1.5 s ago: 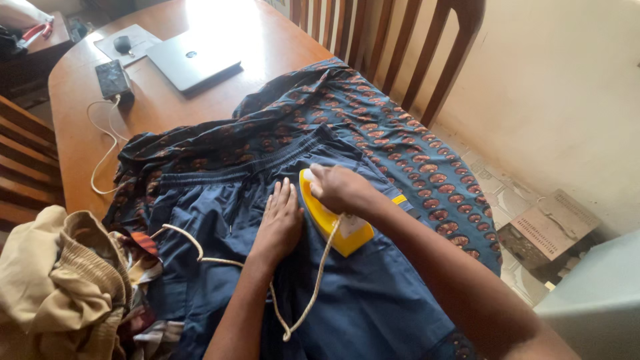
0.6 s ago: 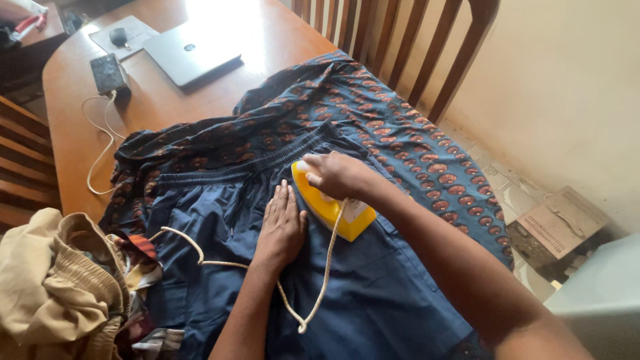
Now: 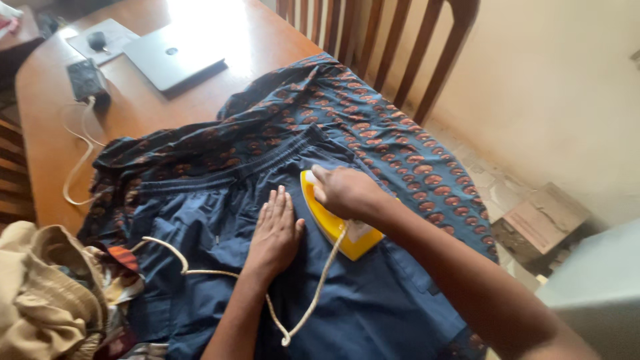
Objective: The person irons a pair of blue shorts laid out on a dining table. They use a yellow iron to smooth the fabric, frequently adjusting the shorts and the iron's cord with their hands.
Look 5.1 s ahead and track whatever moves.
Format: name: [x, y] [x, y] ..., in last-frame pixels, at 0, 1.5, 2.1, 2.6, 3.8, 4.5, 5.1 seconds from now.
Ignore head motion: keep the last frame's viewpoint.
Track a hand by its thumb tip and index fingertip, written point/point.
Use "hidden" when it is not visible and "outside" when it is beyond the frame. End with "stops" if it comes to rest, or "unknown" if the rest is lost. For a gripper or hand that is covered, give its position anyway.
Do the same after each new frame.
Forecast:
yellow iron: [340, 217] [336, 195] [328, 199] [330, 206] [333, 214] [345, 201] [349, 207]
left hand: [301, 221]/[286, 195] [305, 224]/[290, 195] [305, 225]/[287, 195] [306, 227]/[289, 195] [309, 233]/[289, 198] stops
right hand: [315, 188]/[316, 170] [314, 165]/[313, 148] [303, 172]/[301, 155] [305, 178]/[304, 157] [307, 184]/[314, 174] [323, 173]/[329, 163] [327, 177]/[328, 164]

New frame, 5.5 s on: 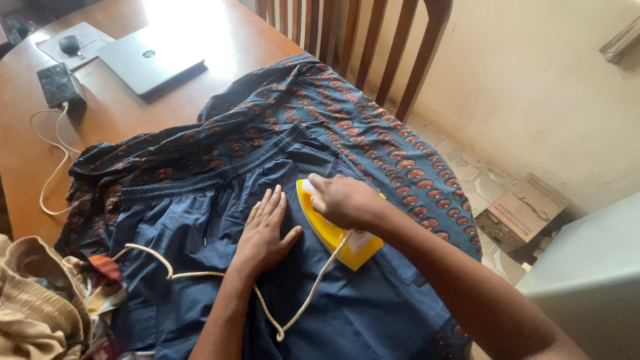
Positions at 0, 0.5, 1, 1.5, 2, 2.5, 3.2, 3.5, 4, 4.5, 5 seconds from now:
yellow iron: [337, 226] [339, 237] [346, 243] [333, 239] [326, 232] [323, 234] [306, 223] [308, 236] [304, 235] [298, 234] [322, 246]
left hand: [300, 229]/[281, 192] [298, 229]/[280, 194] [304, 254]/[280, 214] [304, 261]/[274, 217] [305, 265]/[271, 216] [297, 263]/[262, 215] [289, 268]/[252, 215] [286, 268]/[248, 214] [276, 268]/[247, 211] stops
right hand: [315, 196]/[314, 176] [317, 211]/[319, 192] [325, 217]/[325, 199] [310, 210]/[308, 189] [304, 203]/[302, 185] [301, 207]/[299, 186] [281, 194]/[286, 185] [285, 209]/[284, 192] [280, 208]/[279, 192] [272, 206]/[274, 190] [299, 220]/[300, 200]

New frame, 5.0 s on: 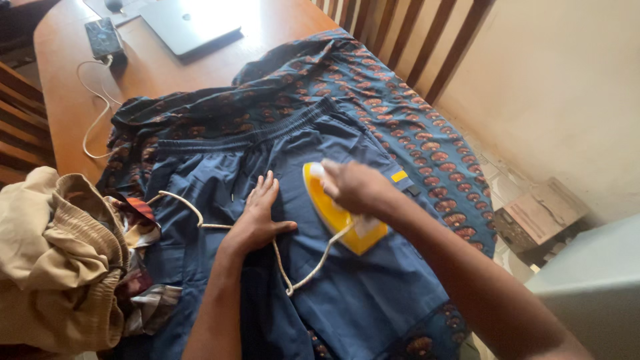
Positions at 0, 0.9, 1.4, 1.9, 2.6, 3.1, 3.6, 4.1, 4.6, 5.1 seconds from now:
yellow iron: [344, 209] [361, 170] [353, 174] [355, 167] [377, 193] [399, 162] [439, 132] [464, 126] [465, 126] [455, 133]
white iron cord: [282, 271] [282, 271] [282, 271] [265, 228] [276, 233] [281, 192] [289, 189] [302, 182] stops
left hand: [295, 229]/[274, 178] [332, 198]/[310, 164] [330, 200]/[311, 165] [339, 226]/[334, 212] [350, 254]/[338, 256] [354, 207]/[349, 202] [381, 192]/[378, 188] [408, 174]/[405, 167] [411, 164]/[408, 160] [404, 168]/[400, 163]
right hand: [326, 181]/[327, 165] [341, 140]/[350, 135] [337, 147]/[340, 135] [347, 151]/[362, 148] [370, 183]/[386, 175] [405, 170]/[422, 162] [453, 154]/[467, 142] [481, 149]/[491, 136] [479, 145]/[487, 133] [467, 153]/[476, 141]

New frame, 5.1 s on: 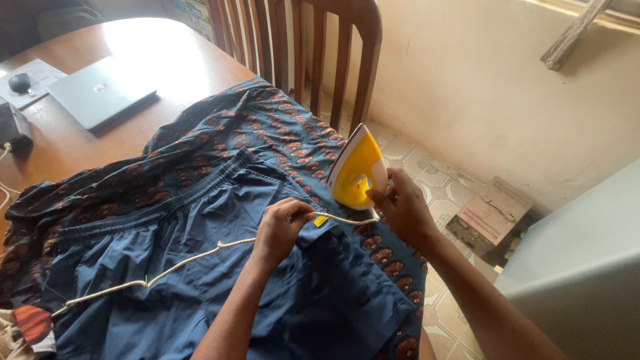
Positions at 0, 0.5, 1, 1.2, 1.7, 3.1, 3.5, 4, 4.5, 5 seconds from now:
blue shorts: [224, 280] [224, 280] [224, 280] [224, 280] [224, 280] [224, 280] [224, 280] [218, 290] [220, 288] [212, 287]
left hand: [315, 215]/[312, 210] [315, 218]/[312, 215] [314, 223]/[310, 215] [310, 228]/[305, 215] [314, 265]/[291, 223] outside/[218, 322] outside/[207, 356] [208, 325]/[188, 327] [203, 317]/[191, 330] [195, 311]/[174, 312]
right hand: [371, 191]/[379, 178] [371, 195]/[381, 183] [370, 199]/[382, 182] [372, 202]/[399, 182] [344, 251]/[351, 225] [332, 281]/[324, 244] [336, 249]/[332, 228] [316, 225]/[326, 224] [313, 221]/[320, 210] [306, 211]/[311, 203]

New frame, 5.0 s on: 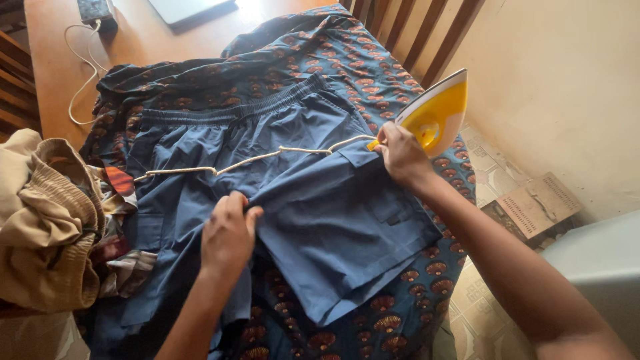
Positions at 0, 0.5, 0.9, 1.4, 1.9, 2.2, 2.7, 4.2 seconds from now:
left hand: [261, 207]/[243, 203] [277, 249]/[261, 236] [306, 291]/[275, 256] [305, 305]/[298, 294] [344, 313]/[336, 253] [345, 290]/[306, 236] [323, 226]/[288, 189] [328, 287]/[317, 231]
right hand: [375, 144]/[381, 138] [400, 176]/[398, 163] [398, 190]/[414, 185] [403, 210]/[411, 202] [371, 263]/[361, 224] [373, 256]/[372, 210] [347, 222]/[357, 181] [362, 217]/[365, 177]

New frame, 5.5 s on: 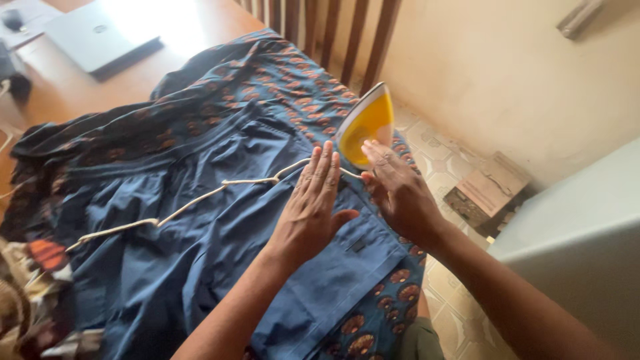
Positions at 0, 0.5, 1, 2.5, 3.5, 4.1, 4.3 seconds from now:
yellow iron: [366, 130] [366, 130] [366, 131] [310, 177] [313, 260] [310, 264] [306, 265]
white iron cord: [226, 183] [226, 183] [226, 183] [190, 258] [180, 276] stops
left hand: [357, 214]/[334, 155] [371, 210]/[353, 147] [377, 209]/[370, 147] [231, 238]/[268, 240] [258, 264]/[257, 233] [249, 252]/[249, 224] [249, 258]/[251, 233]
right hand: [366, 175]/[367, 146] [385, 160]/[387, 141] [383, 148]/[397, 129] [340, 158]/[326, 170] [290, 244]/[299, 220] [282, 248]/[283, 228] [276, 250]/[278, 227]

